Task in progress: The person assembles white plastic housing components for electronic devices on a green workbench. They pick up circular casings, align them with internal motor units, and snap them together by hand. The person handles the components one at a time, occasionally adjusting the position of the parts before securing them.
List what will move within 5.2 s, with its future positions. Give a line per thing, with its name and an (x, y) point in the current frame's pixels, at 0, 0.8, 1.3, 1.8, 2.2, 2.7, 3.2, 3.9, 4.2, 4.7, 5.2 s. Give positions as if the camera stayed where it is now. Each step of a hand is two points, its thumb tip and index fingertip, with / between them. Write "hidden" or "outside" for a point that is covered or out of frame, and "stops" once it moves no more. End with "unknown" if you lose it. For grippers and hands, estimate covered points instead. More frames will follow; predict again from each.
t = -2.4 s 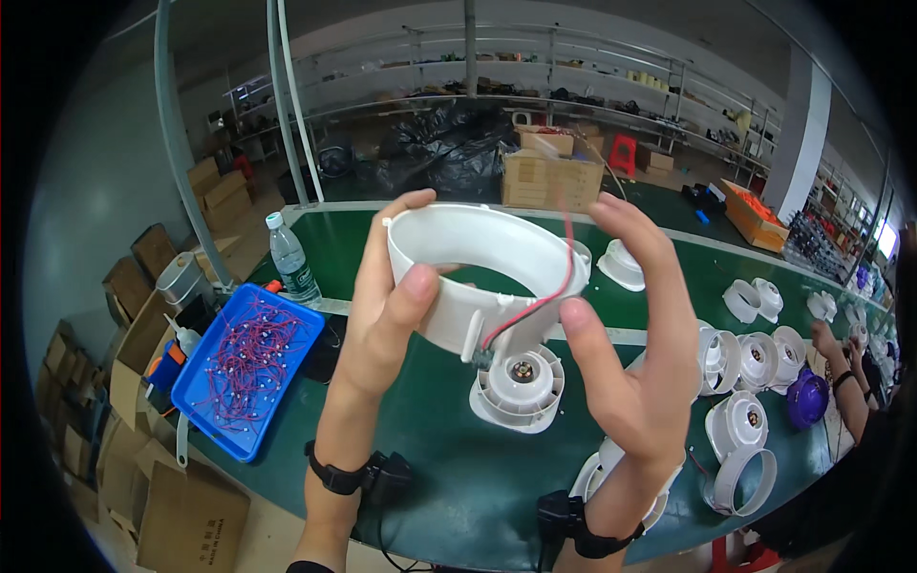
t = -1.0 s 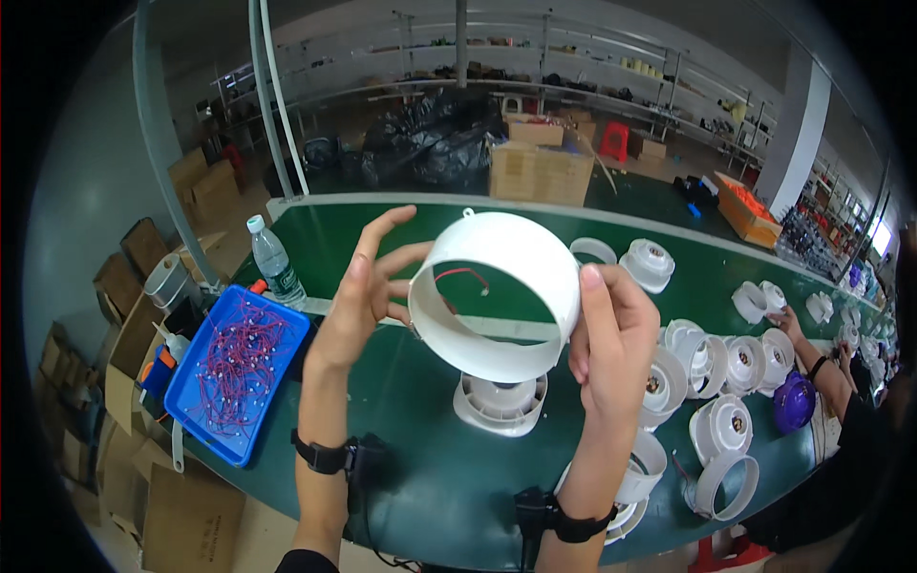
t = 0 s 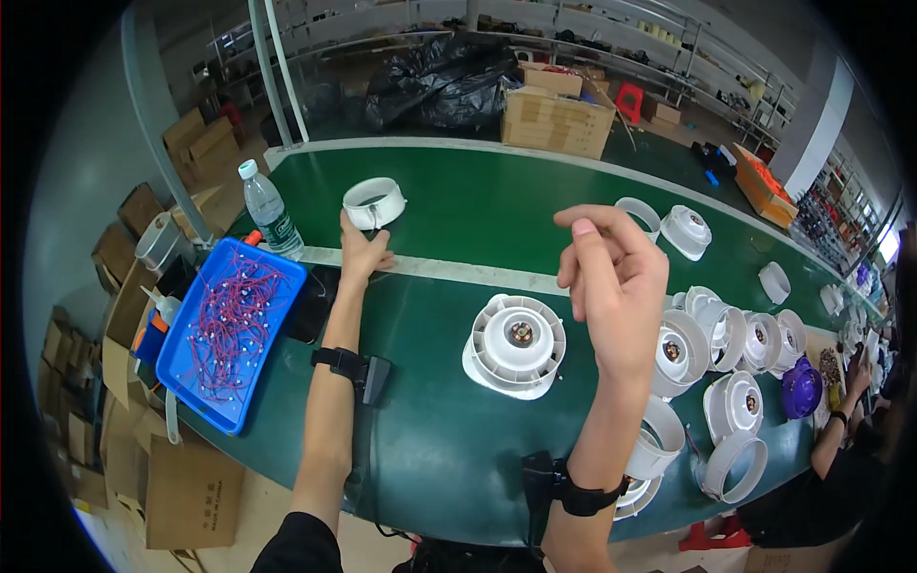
white motor base: (516, 345) (478, 260) (475, 224) (514, 232) stops
white ring casing with wire: (653, 437) (653, 437) (653, 437) (640, 442) (597, 398) (511, 300) (509, 369) (617, 346) (611, 354) (596, 423) (601, 434)
white motor base: (630, 484) (630, 484) (630, 484) (636, 468) (603, 432) (561, 396) stops
left hand: (388, 232)/(350, 211) (450, 259)/(441, 241) (506, 284)/(510, 255) (590, 513)/(634, 497) (574, 470)/(609, 453) (502, 281)/(522, 267) (447, 272)/(472, 246) (636, 361)/(578, 188) (614, 377)/(585, 213) (575, 398)/(572, 349) (574, 457)/(592, 346)
right hand: (580, 225)/(560, 222) (570, 234)/(548, 234) (497, 325)/(496, 307) (303, 562)/(308, 553) (316, 572)/(320, 548) (472, 486)/(461, 453) (539, 420)/(534, 387) (640, 422)/(621, 403) (604, 456)/(631, 422) (635, 492)/(651, 456) (634, 444)/(646, 435)

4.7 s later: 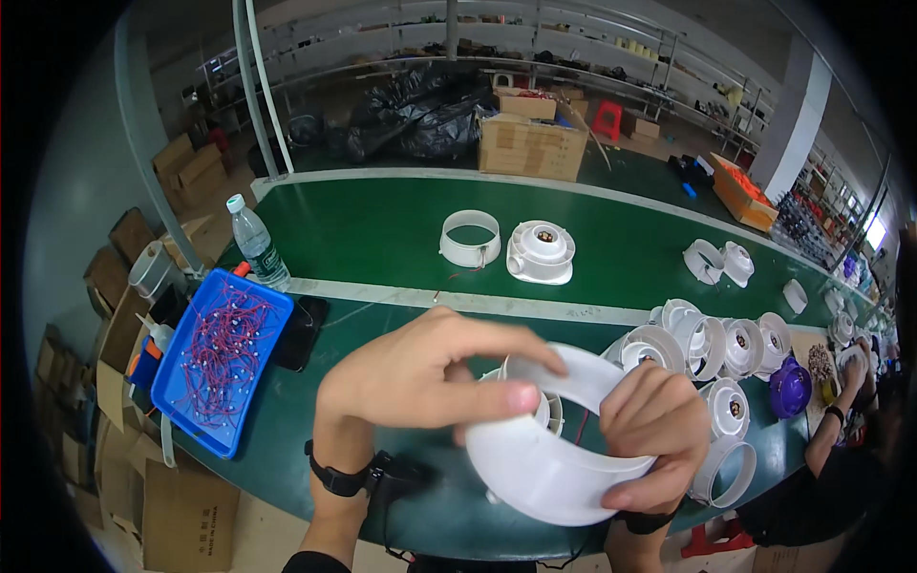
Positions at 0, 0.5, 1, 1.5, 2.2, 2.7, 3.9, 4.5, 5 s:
white ring casing with wire: (559, 434) (563, 448) (560, 403) (602, 322) (571, 302) (576, 319) (365, 223) stops
white motor base: (523, 407) (523, 407) (523, 407) (523, 407) (523, 407) (523, 407) (523, 407) (539, 355) (462, 245)
left hand: (536, 412)/(543, 368) (540, 465)/(563, 364) (524, 465)/(588, 300) (556, 442)/(587, 240) (569, 382)/(516, 206) (549, 406)/(570, 241) (431, 263)/(426, 240) (497, 334)/(495, 323) (446, 261)/(427, 249)
right hand: (602, 498)/(622, 465) (601, 454)/(615, 446) (662, 309)/(660, 291) (689, 290)/(633, 256) (617, 343)/(601, 299) (609, 357)/(586, 364) (568, 301)/(552, 296) (567, 311)/(549, 306) (555, 313)/(535, 300)

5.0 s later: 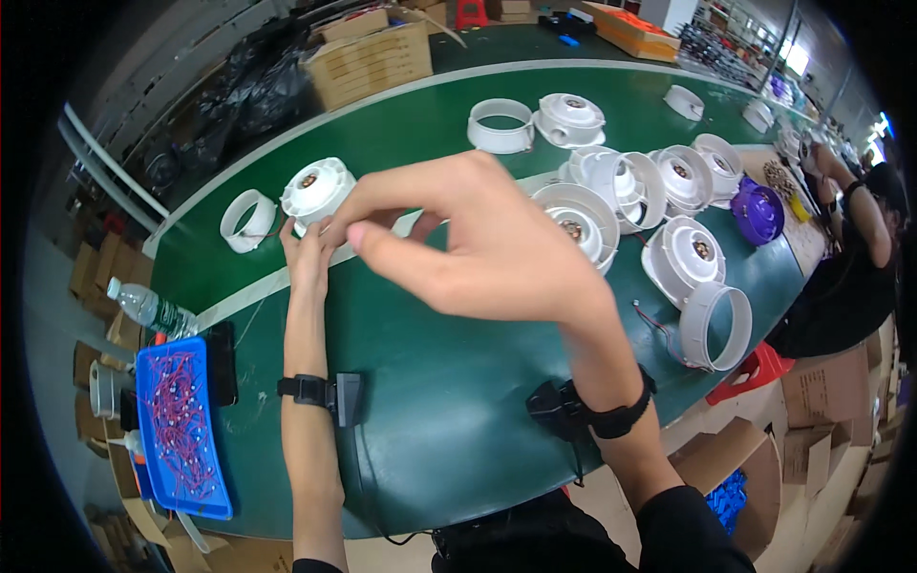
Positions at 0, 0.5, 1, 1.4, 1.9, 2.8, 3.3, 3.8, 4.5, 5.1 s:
white motor base: (318, 195) (364, 161) stops
white ring casing with wire: (575, 226) (575, 230) (510, 265) (358, 267) (426, 218) (667, 164) (475, 317) (411, 266) (453, 318) (481, 291)
white motor base: (572, 238) (568, 249) (526, 288) (382, 377) (382, 377) (339, 218) (258, 152) (244, 146) (251, 147) (360, 198)
left hand: (320, 217)/(302, 214) (551, 302)/(579, 269) (504, 324)/(507, 302) (326, 223)/(340, 240) (331, 175)/(344, 139) (404, 241)/(404, 171) (363, 216)/(379, 174) (379, 213)/(396, 196) (376, 211)/(386, 193) (423, 229)/(433, 177)
right hand: (365, 233)/(339, 228) (357, 437)/(378, 416) (390, 416)/(402, 395) (399, 221)/(355, 192) (404, 192)/(408, 113) (812, 188)/(721, 49) (517, 174)/(471, 194) (416, 232)/(425, 208) (405, 199)/(404, 223) (448, 168)/(454, 197)

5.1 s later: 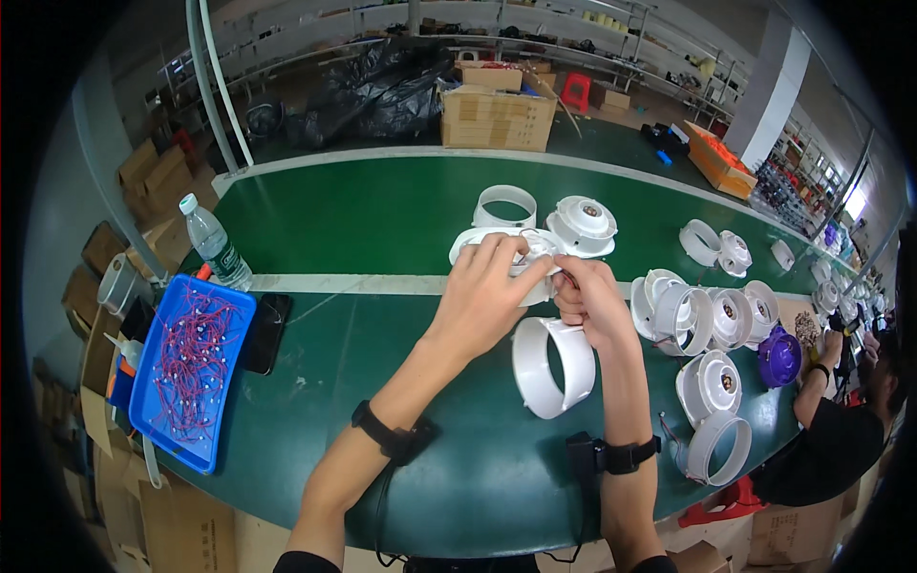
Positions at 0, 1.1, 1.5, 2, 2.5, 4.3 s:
white ring casing with wire: (553, 367) (564, 382) (590, 372) (600, 345) (586, 334) (530, 249)
white motor base: (507, 261) (504, 292) (514, 296) (480, 328) (485, 339) (485, 349)
left hand: (517, 299)/(548, 260) (513, 345)/(513, 295) (508, 306)/(508, 281) (471, 275)/(480, 283) (479, 294)/(476, 302) (511, 246)/(477, 160)
right hand: (559, 256)/(555, 282) (545, 292)/(557, 317) (600, 289)/(600, 309) (635, 268)/(623, 293) (679, 223)/(662, 236) (595, 227)/(568, 226)

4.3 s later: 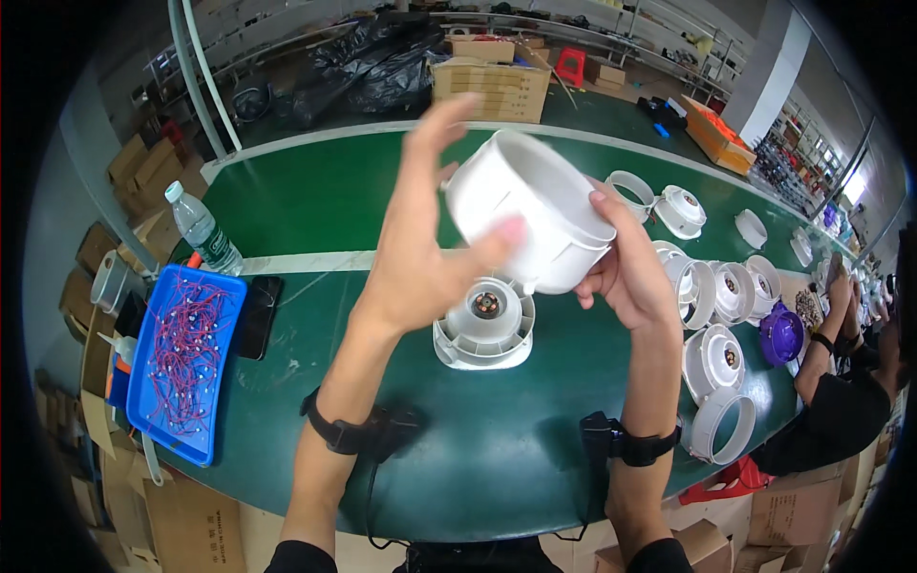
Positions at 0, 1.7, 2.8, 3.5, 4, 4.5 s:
white ring casing with wire: (530, 212) (377, 191) (447, 207) stops
white motor base: (484, 321) (479, 317) (560, 188) stops
white ring casing with wire: (722, 427) (722, 427) (722, 427) (735, 409) (717, 388) (574, 406)
white motor base: (714, 362) (714, 362) (714, 362) (714, 362) (706, 354) (522, 402)
left hand: (510, 208)/(470, 120) (390, 221)/(379, 207) (383, 229)/(379, 206) (372, 226)/(373, 210) (381, 227)/(379, 209) (389, 226)/(385, 209)
right hand: (598, 192)/(568, 192) (525, 333)/(513, 313) (526, 304)/(519, 292) (699, 424)/(706, 418) (691, 397)/(700, 388) (565, 457)/(567, 442)

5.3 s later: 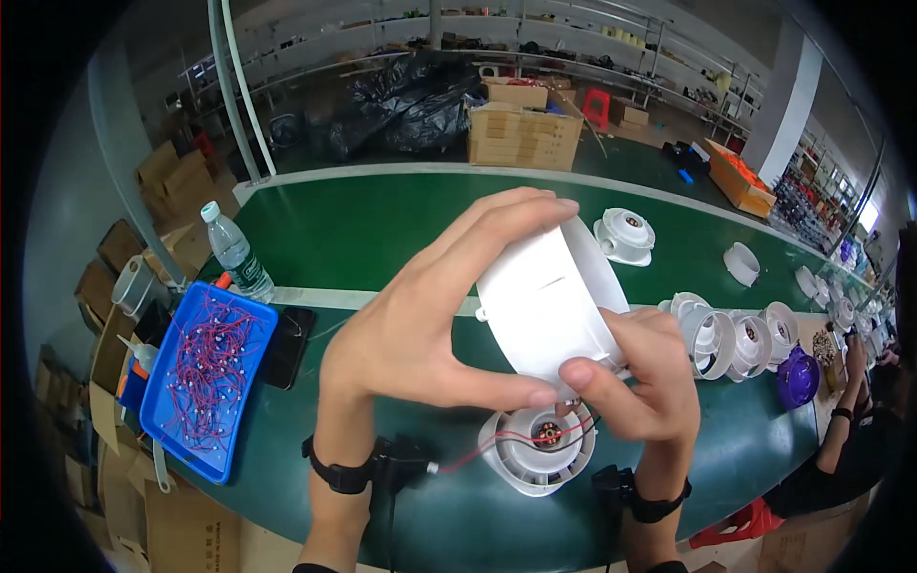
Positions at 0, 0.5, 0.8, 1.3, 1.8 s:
white ring casing with wire: (552, 304) (572, 319) (583, 293) (605, 269) (537, 295)
left hand: (532, 395)/(561, 206) (553, 302)/(570, 213) (501, 239)/(510, 212) (540, 256)/(511, 150) (493, 207)/(513, 205)
right hand: (562, 365)/(571, 367) (616, 315)/(582, 331) (710, 251)/(614, 227) (636, 289)/(586, 232) (525, 350)/(531, 276)

